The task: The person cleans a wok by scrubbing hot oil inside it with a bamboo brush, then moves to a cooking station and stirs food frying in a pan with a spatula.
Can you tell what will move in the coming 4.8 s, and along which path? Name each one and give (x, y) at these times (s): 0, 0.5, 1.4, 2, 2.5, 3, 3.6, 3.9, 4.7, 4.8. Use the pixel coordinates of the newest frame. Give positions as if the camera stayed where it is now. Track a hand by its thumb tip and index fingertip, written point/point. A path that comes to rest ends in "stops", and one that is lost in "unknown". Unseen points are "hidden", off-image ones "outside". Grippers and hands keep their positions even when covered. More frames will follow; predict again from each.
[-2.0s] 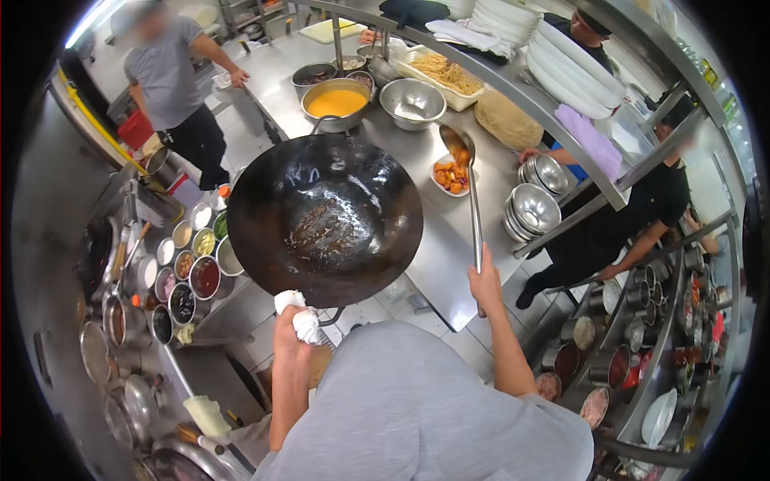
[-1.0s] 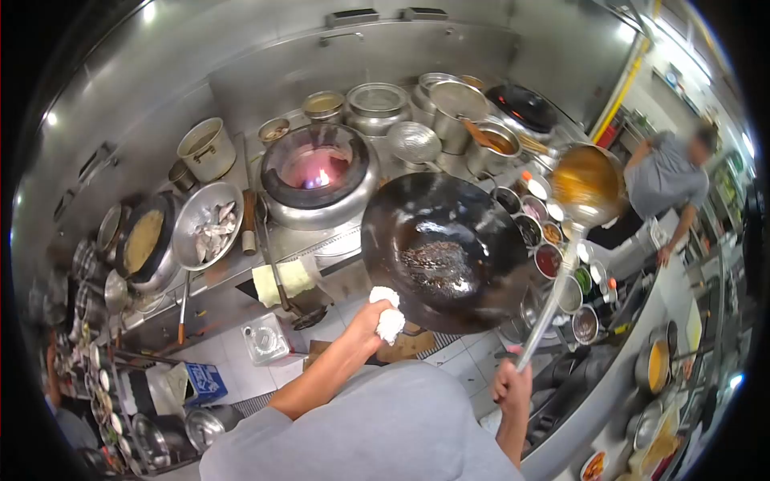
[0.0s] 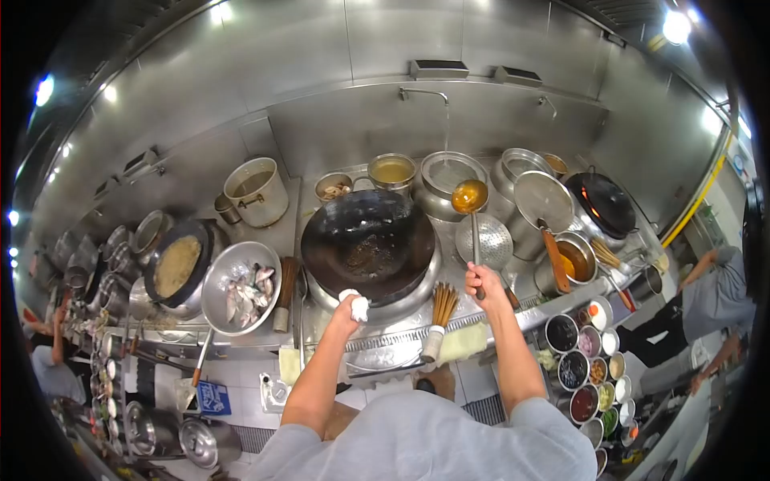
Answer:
long steel ladle: (474, 232) (466, 193) (410, 269) (435, 230) (464, 193) (449, 200) (369, 298) (353, 301) (348, 283) (349, 281)
white cloth: (356, 305) (328, 343) (332, 365) stops
bamboo wok brush: (440, 319) (440, 319) (440, 319) (440, 319) (440, 319) (440, 319) (440, 319) (437, 320) (386, 254) (390, 226)
left hand: (356, 291)/(358, 294) (333, 350)/(318, 333) (369, 321)/(360, 298) (368, 328)/(363, 302) (351, 480)/outside (339, 451)/(333, 449) (346, 328)/(355, 315) (340, 329)/(342, 315) (345, 315)/(337, 301) (344, 313)/(337, 300)
right hand: (472, 260)/(474, 265) (469, 205)/(467, 206) (441, 290)/(425, 289) (454, 269)/(454, 261) (462, 211)/(463, 213) (470, 206)/(463, 209) (393, 318)/(387, 324) (427, 336)/(440, 323) (403, 248)/(404, 245) (405, 219)/(402, 210)

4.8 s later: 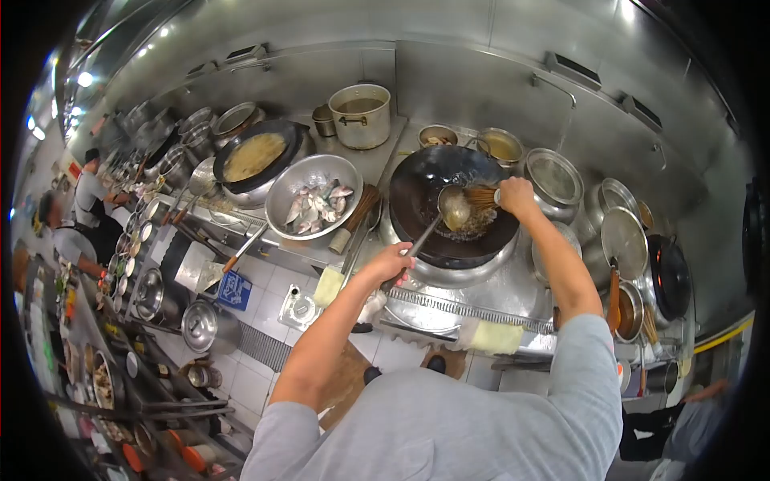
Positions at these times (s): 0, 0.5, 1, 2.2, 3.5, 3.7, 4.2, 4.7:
long steel ladle: (430, 230) (422, 227) (423, 215) (424, 211) (411, 227) (397, 243) (420, 217) (398, 212)
bamboo wok brush: (486, 196) (462, 180) (470, 197) (481, 207) (441, 197) (468, 222) (500, 220) (490, 216)
left hand: (413, 258)/(410, 243) (399, 241)/(406, 242) (415, 245)/(411, 232) (418, 249)/(410, 230) (351, 250)/(374, 232) (337, 267)/(353, 244) (396, 243)/(395, 226) (362, 221)/(361, 207)
right hand: (503, 195)/(504, 186) (478, 186)/(481, 176) (483, 204)/(489, 198) (488, 214)/(494, 207) (463, 195)/(460, 182) (489, 237)/(488, 221) (511, 264)/(526, 237) (520, 257)/(523, 226)

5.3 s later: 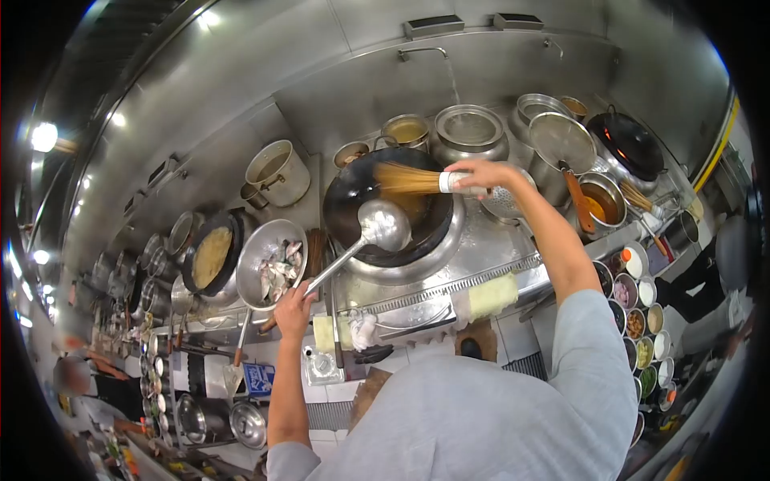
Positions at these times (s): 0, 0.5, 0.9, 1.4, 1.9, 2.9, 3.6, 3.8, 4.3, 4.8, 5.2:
long steel ladle: (340, 260) (322, 243) (319, 246) (337, 261) (328, 253) (490, 221) (499, 240) stops
bamboo wok brush: (421, 182) (415, 212) (401, 186) (392, 185) (399, 203) (524, 267) (361, 223) (383, 202) (394, 173) (360, 211) (383, 176)
left hand: (315, 293)/(309, 281) (314, 276)/(305, 270) (301, 284)/(292, 274) (312, 295)/(305, 282) (319, 290)/(308, 282) (476, 246)/(474, 233) (358, 343)/(357, 337) (305, 393)/(309, 396) (314, 384)/(312, 379) (327, 375)/(325, 370) (302, 373)/(302, 368)
right hand: (458, 185)/(448, 169) (440, 243)/(440, 220) (431, 221)/(429, 194) (424, 183)/(414, 175) (424, 227)/(425, 205) (518, 298)/(530, 286) (382, 222)/(378, 211) (397, 201)/(394, 190) (407, 186)/(408, 173) (377, 217)/(380, 200) (398, 186)/(400, 166)

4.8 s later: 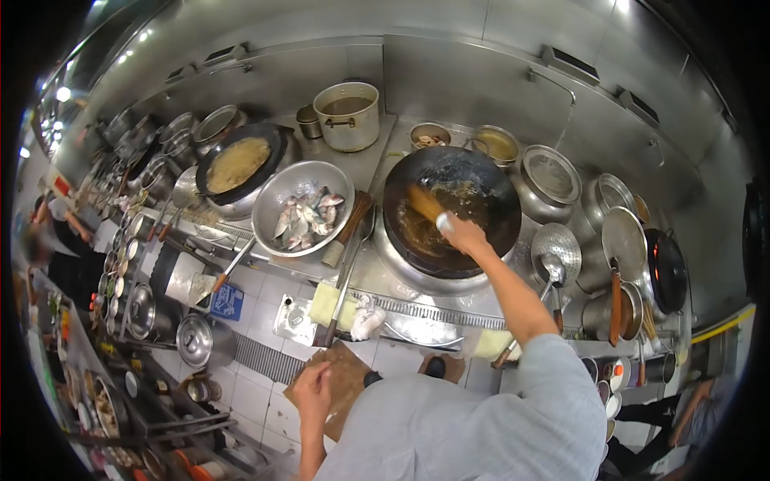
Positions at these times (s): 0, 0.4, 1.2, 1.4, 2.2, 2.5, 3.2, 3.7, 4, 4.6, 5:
black wok: (451, 212) (451, 212) (451, 212) (451, 212) (451, 212) (451, 212) (445, 226) (466, 224) (485, 214) (455, 226) (451, 213)
bamboo wok brush: (432, 209) (471, 187) (519, 219) (515, 220) (422, 191) (511, 253) (442, 289) (490, 297) (499, 279) (532, 273) (533, 313)
left hand: (329, 371)/(329, 365) (306, 361)/(307, 356) (401, 318)/(404, 306) (434, 289)/(436, 266) (402, 323)/(404, 301) (429, 311)/(437, 289) (436, 308)/(428, 309) (482, 282)/(473, 283) (516, 246)/(511, 247) (452, 292)/(441, 296) (428, 269)/(423, 259)
right hand: (447, 226)/(456, 209) (481, 206)/(491, 187) (543, 249)/(543, 224) (538, 251)/(538, 226) (422, 209)/(435, 198) (528, 264)/(528, 248) (473, 309)/(472, 280) (509, 311)/(500, 290) (518, 297)/(521, 274) (526, 293)/(535, 287) (519, 340)/(521, 337)

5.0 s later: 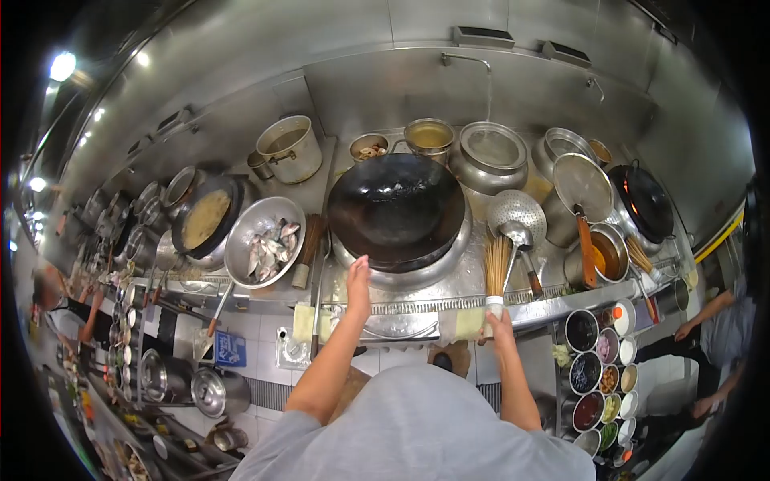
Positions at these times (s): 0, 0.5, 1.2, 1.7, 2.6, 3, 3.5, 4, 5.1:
black wok: (396, 210) (383, 224) (407, 218) (395, 216) (392, 222) (394, 211) stops
bamboo wok brush: (496, 280) (407, 231) (412, 216) (410, 261) (474, 276) (474, 285) stops
left hand: (373, 263)/(368, 257) (327, 261)/(339, 271) (380, 239)/(381, 257) (347, 218)/(350, 235) (349, 267)/(358, 276) (371, 265)/(379, 257) (331, 405)/(330, 404) (346, 459)/(346, 458) outside
right hand: (488, 309)/(491, 306) (428, 275)/(441, 242) (409, 237)/(417, 228) (441, 303)/(441, 273) (468, 296)/(477, 283) (449, 376)/(449, 363) (464, 343)/(472, 341) (464, 334)/(461, 339) (393, 385)/(390, 378)

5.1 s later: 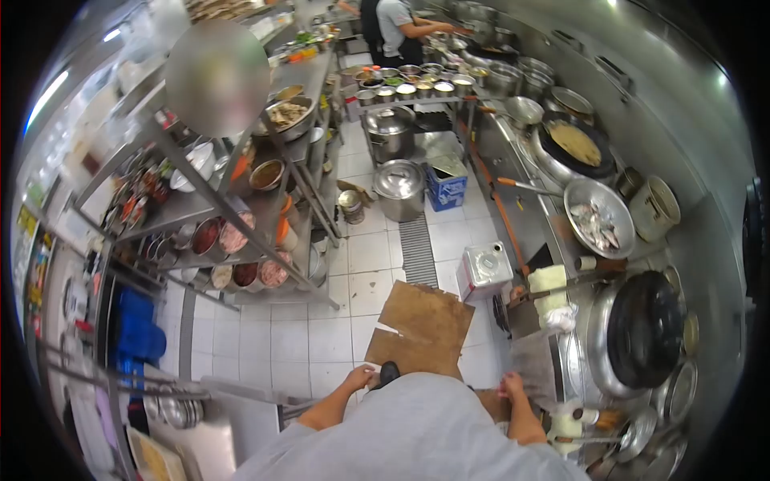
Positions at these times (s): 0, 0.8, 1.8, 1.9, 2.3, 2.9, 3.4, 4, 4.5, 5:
long metal spatula: (565, 287) (565, 287) (565, 287) (565, 287) (565, 287) (565, 287) (565, 287) (574, 287) (597, 263) (637, 191)
left hand: (374, 371)/(374, 369) (335, 325)/(336, 323) (356, 221)/(358, 222) (356, 199)/(358, 199) (367, 180)/(368, 182) (389, 161)/(390, 163) (414, 154)/(416, 157) (423, 160)/(422, 165) (426, 165)/(424, 169) (430, 154)/(430, 157)
right hand: (502, 374)/(505, 368) (466, 340)/(469, 339) (479, 260)/(480, 263) (475, 254)/(475, 260) (497, 187)/(505, 199) (518, 183)/(520, 196) (522, 210)/(534, 225) (539, 291)/(544, 300) (554, 265)/(560, 273) (584, 186)/(589, 190)

